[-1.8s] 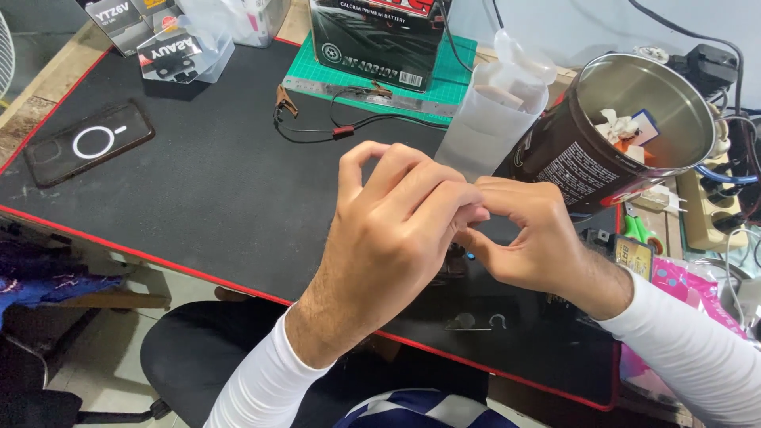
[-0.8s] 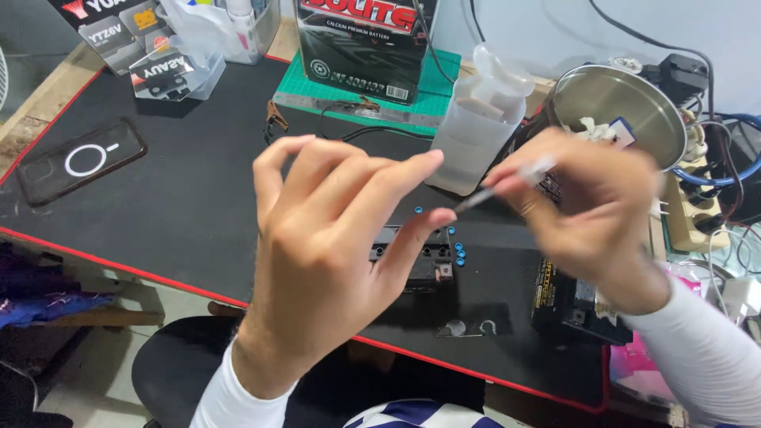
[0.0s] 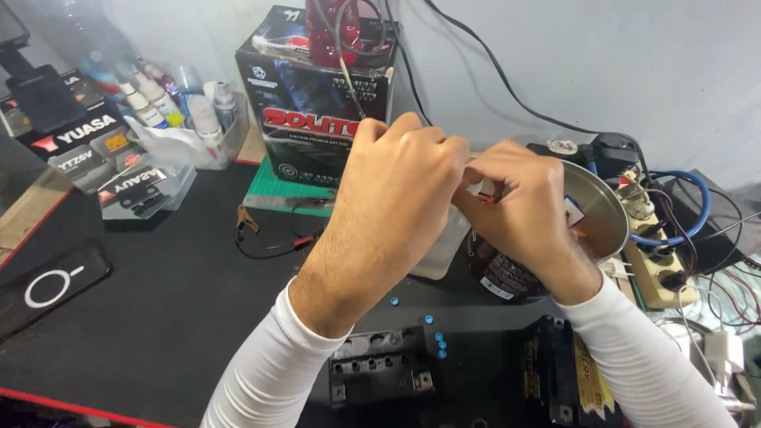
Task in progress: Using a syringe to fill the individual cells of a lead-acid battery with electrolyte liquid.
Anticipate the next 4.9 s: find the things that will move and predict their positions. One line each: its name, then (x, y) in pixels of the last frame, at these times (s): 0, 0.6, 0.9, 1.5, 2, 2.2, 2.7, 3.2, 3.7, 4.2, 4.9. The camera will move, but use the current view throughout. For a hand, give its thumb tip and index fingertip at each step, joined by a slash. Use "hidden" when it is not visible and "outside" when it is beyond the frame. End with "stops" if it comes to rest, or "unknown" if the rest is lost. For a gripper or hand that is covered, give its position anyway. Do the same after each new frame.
left hand: (424, 166)/(436, 195) (401, 174)/(422, 192) (433, 122)/(435, 150) (438, 112)/(439, 145) (443, 113)/(436, 147) (426, 118)/(441, 143) (423, 120)/(442, 142) (438, 118)/(440, 146) (421, 124)/(444, 145) (421, 127)/(439, 149) (432, 122)/(436, 150)
right hand: (459, 182)/(471, 200) (435, 187)/(449, 198) (444, 192)/(443, 196) (448, 191)/(443, 196) (444, 193)/(442, 197) (440, 194)/(441, 197) (436, 194)/(446, 201) (438, 196)/(445, 203) (438, 194)/(445, 203) (430, 200)/(447, 195) (433, 192)/(444, 198)

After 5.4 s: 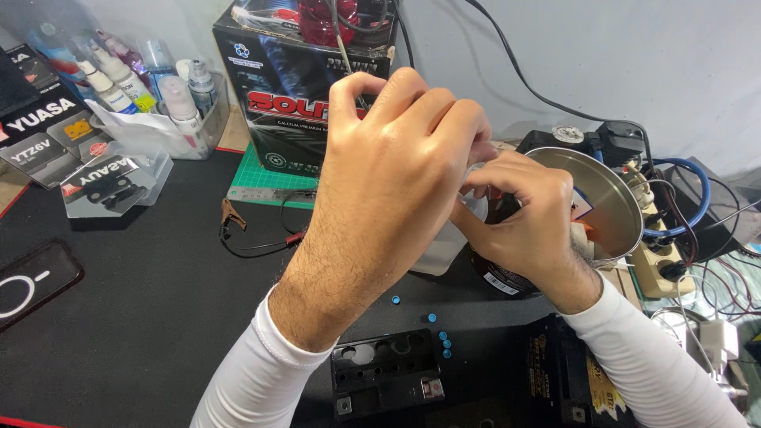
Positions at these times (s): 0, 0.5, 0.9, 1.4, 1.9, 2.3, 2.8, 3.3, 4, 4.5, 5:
thin clear plastic syringe: hidden (476, 170) (472, 171) (470, 171) (471, 173) (483, 163) (499, 273) (466, 315) (451, 330) (449, 341) (452, 366)
left hand: (463, 113)/(458, 149) (436, 154)/(456, 133) (410, 188)/(444, 155) (400, 187)/(440, 156) (395, 179)/(431, 159) (395, 179)/(438, 158) (399, 336)/(406, 316) (491, 342)/(465, 282) (472, 330)/(467, 285) (462, 348)/(465, 312) (411, 342)/(471, 338)
right hand: (445, 190)/(460, 197) (450, 183)/(465, 192) (448, 182)/(458, 182) (447, 183)/(457, 185) (452, 177)/(462, 179) (454, 180)/(464, 174) (472, 283)/(487, 291) (448, 331)/(456, 341) (438, 330)/(448, 342) (434, 340)/(461, 352) (425, 361)/(455, 351)

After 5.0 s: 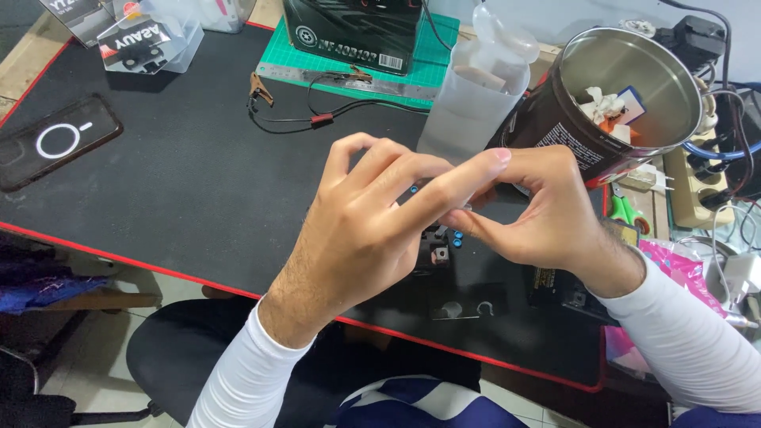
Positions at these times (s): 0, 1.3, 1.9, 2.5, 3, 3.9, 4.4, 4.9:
left hand: (428, 175)/(491, 161) (407, 207)/(472, 190) (411, 217)/(466, 199) (412, 220)/(468, 199) (401, 249)/(471, 185) (415, 219)/(432, 168) (366, 222)/(358, 173) (357, 221)/(350, 172)
right hand: (438, 211)/(469, 206) (458, 211)/(466, 212) (465, 212)/(464, 214) (456, 215)/(469, 218) (451, 215)/(466, 214) (470, 196)/(495, 204) (465, 192)/(488, 199) (457, 197)/(476, 202)

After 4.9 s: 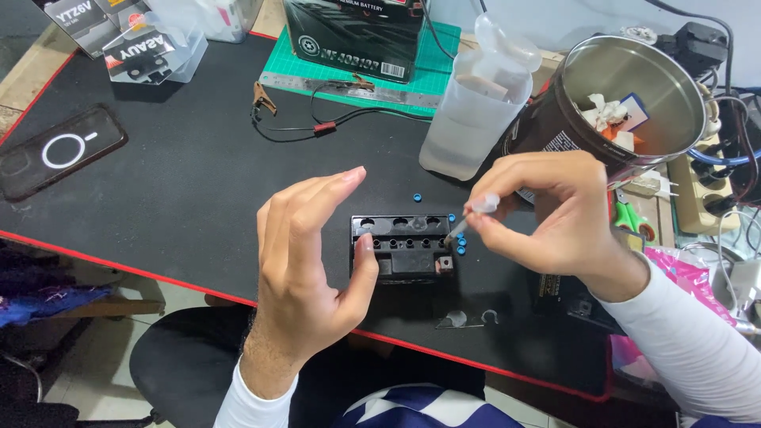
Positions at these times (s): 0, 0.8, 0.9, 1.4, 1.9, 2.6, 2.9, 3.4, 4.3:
thin clear plastic syringe: (470, 218) (611, 64) (590, 34) hidden hidden hidden hidden hidden hidden
left hand: (361, 232)/(353, 183) (430, 184)/(475, 127) (473, 143)/(538, 70) (555, 38)/(506, 42) (497, 40)/(483, 59) (497, 26)/(480, 53) (471, 15)/(482, 48) outside/(485, 37) outside/(491, 22)
right hand: (461, 207)/(480, 212) (604, 52)/(638, 68) (576, 33)/(596, 35) (530, 53)/(520, 64) (502, 63)/(510, 80) (501, 67)/(508, 77) (496, 68)/(507, 76) (493, 69)/(508, 82) (502, 74)/(510, 88)

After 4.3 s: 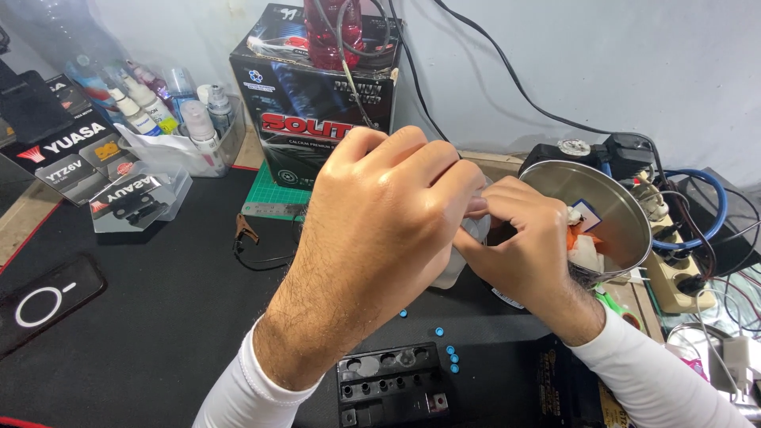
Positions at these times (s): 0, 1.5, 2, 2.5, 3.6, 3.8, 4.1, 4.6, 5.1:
thin clear plastic syringe: hidden (536, 163) (538, 156) (549, 155) (347, 353) (338, 370) (333, 377) (331, 384) (335, 390)
left hand: (403, 187)/(438, 212) (384, 205)/(377, 186) (357, 233)/(354, 221) (346, 235)/(344, 221) (354, 369)/(319, 323) (354, 373)/(320, 333) (345, 374)/(317, 344) (339, 373)/(320, 353) (333, 374)/(331, 368)
right hand: (460, 214)/(469, 229) (505, 173)/(513, 175) (511, 166)/(522, 167) (523, 163)/(532, 161) (337, 373)/(359, 383) (338, 375)/(318, 346) (331, 385)/(356, 387) (327, 390)/(360, 391) (333, 399)/(352, 385)

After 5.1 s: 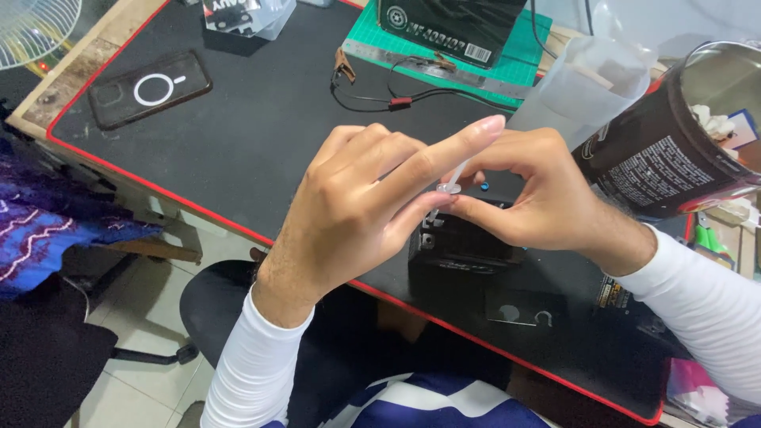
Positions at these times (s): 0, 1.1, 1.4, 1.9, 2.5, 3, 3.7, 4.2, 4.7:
left hand: (452, 169)/(482, 133) (443, 176)/(476, 139) (443, 178)/(470, 144) (441, 175)/(465, 150) (428, 171)/(463, 159) (427, 182)/(462, 168) (464, 173)/(460, 174) (468, 166)/(451, 191) (464, 167)/(452, 187)
right hand: (438, 200)/(458, 194) (440, 199)/(452, 194) (439, 199)/(453, 196) (438, 197)/(458, 195) (436, 200)/(440, 194) (438, 199)/(454, 195) (444, 194)/(464, 198) (444, 194)/(455, 199) (444, 196)/(472, 205)

